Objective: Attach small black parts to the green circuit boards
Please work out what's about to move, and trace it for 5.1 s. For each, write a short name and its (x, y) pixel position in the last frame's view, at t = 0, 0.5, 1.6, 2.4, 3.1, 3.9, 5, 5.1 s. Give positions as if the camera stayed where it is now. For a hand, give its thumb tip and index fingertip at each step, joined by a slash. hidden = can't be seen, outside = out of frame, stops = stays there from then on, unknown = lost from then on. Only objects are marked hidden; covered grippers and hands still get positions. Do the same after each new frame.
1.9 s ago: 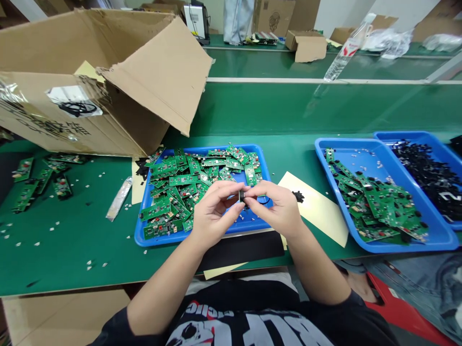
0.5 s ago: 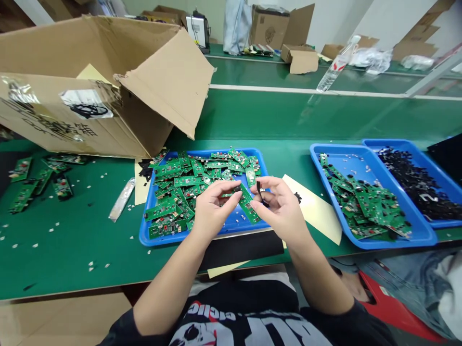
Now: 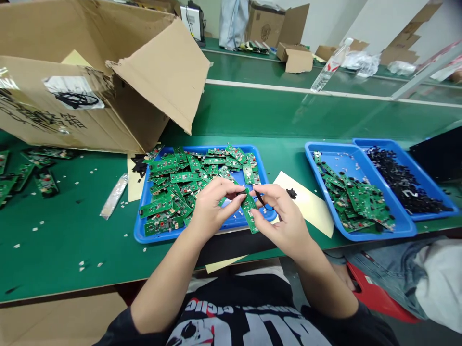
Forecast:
green circuit board: (250, 210) (259, 197) hidden hidden hidden hidden hidden hidden
green circuit board: hidden hidden hidden (240, 189) (243, 199) stops
left hand: (243, 196)/(246, 192) (248, 194)/(249, 187) (185, 181)/(187, 179) (248, 182)/(244, 185) (244, 187)/(244, 182) (245, 189)/(246, 183) (248, 189)/(250, 185) (249, 190)/(251, 184)
right hand: (256, 210)/(253, 190) (279, 196)/(276, 184) (269, 178)/(259, 175) (256, 180)/(250, 182) (252, 187)/(241, 184) (254, 187)/(249, 165) (255, 187)/(246, 172) (254, 187)/(252, 169)

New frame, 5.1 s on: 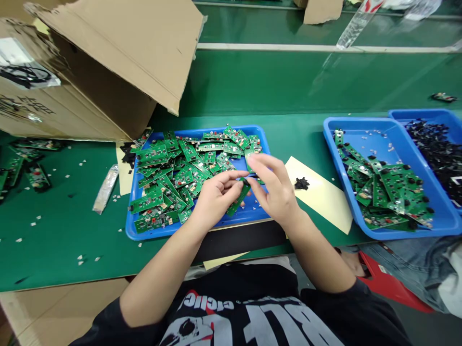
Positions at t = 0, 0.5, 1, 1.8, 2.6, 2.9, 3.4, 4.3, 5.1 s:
green circuit board: (239, 196) (234, 184) (246, 185) (220, 176) (241, 187) (240, 186) (242, 185) (245, 191) (233, 203)
thin black strip: hidden (285, 166) (260, 186) (240, 186) (262, 189) (270, 191) (271, 192) (265, 185) (271, 192)
left hand: (248, 184)/(251, 176) (239, 174)/(248, 174) (243, 191)/(253, 178) (231, 183)/(222, 164) (241, 191)/(243, 185) (240, 193)/(241, 187) (244, 198)/(244, 196) (244, 187)/(259, 180) (243, 195)/(239, 214)
right hand: (254, 181)/(248, 160) (320, 156)/(274, 146) (266, 173)/(257, 179) (256, 203)/(248, 195) (252, 194)/(240, 190) (252, 195)/(246, 197) (252, 195)/(247, 197) (255, 184)/(249, 187) (256, 186)/(248, 194)

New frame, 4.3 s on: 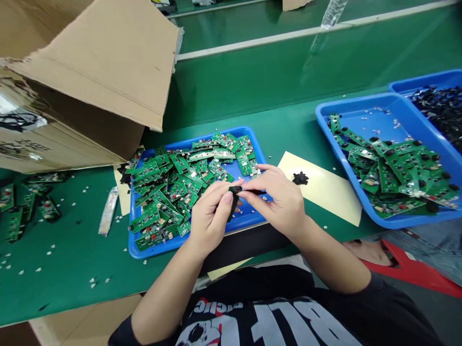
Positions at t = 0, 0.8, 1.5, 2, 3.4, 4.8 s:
green circuit board: (234, 200) (225, 213) (236, 197) (232, 196) (237, 193) (225, 194)
thin black strip: (253, 191) (259, 198) (266, 205) (251, 198) (265, 197) (235, 183)
left hand: (231, 196)/(247, 187) (234, 203)/(233, 224) (238, 202)/(241, 188) (227, 195)/(229, 190) (241, 205)/(239, 176) (219, 187)/(211, 178)
right hand: (243, 192)/(238, 195) (245, 193)/(239, 201) (283, 163)/(252, 162) (238, 205)/(240, 201) (242, 195)/(240, 191) (229, 203)/(237, 177)

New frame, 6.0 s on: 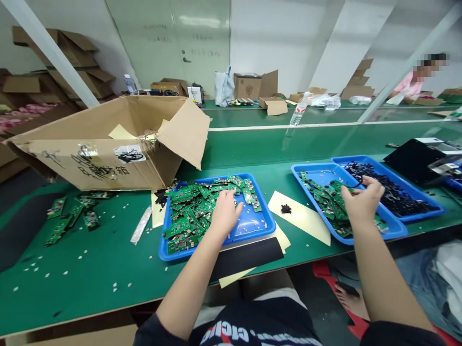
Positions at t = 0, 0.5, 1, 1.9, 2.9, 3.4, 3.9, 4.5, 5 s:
green circuit board: hidden hidden (214, 190) (243, 191) (247, 209) (247, 210) (249, 210) stops
thin black strip: (357, 184) (337, 173) hidden hidden hidden hidden hidden hidden hidden
left hand: (239, 202)/(237, 193) (237, 183)/(232, 180) (227, 185)/(221, 187) (241, 198)/(235, 193) (251, 200)/(246, 201) stops
right hand: (340, 188)/(358, 178) (337, 177)/(335, 175) (257, 182)/(255, 180) (253, 193)/(252, 185) (255, 198)/(247, 195) (255, 199)/(253, 201) (255, 199)/(247, 199) (254, 199)/(245, 194) (254, 198)/(249, 200)

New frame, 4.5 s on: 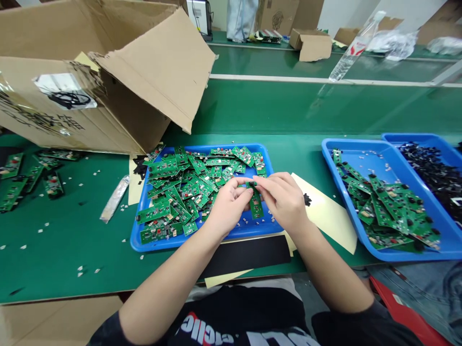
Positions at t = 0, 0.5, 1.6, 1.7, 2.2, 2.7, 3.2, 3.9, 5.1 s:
green circuit board: (255, 201) (258, 200) (257, 200) (257, 200) (251, 199) (251, 199) (253, 198) (250, 198) (256, 188)
left hand: (259, 190)/(254, 186) (259, 188)/(251, 184) (259, 187)/(253, 187) (257, 187)/(252, 188) (256, 186)/(252, 186) (256, 184)/(252, 182) (256, 185)/(252, 186) (257, 184)/(251, 187) (254, 192)/(266, 188)
right hand: (262, 187)/(250, 178) (263, 185)/(255, 188) (260, 187)/(254, 188) (259, 187)/(255, 189) (259, 186)/(257, 186) (260, 186)/(259, 190) (255, 188)/(258, 192) (262, 184)/(258, 188) (276, 179)/(256, 180)

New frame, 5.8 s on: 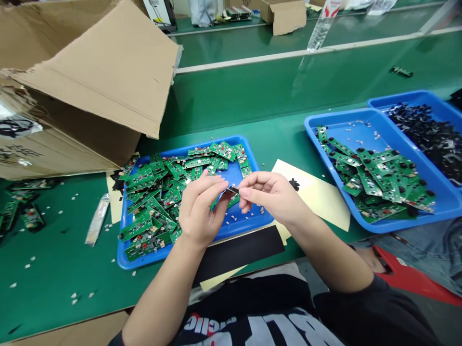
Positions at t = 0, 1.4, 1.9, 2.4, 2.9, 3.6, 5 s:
thin black strip: (236, 190) hidden hidden (247, 188) (239, 192) (240, 191) hidden
left hand: (229, 191)/(231, 186) (232, 190)/(239, 177) (237, 191)/(244, 201) (233, 194)/(243, 179) (230, 192)/(232, 180) (237, 195)/(229, 182) (227, 193)/(225, 200)
right hand: (238, 191)/(239, 193) (243, 184)/(238, 179) (246, 185)/(237, 189) (266, 162)/(250, 171) (239, 192)/(239, 186) (241, 192)/(241, 189) (237, 200)/(242, 203)

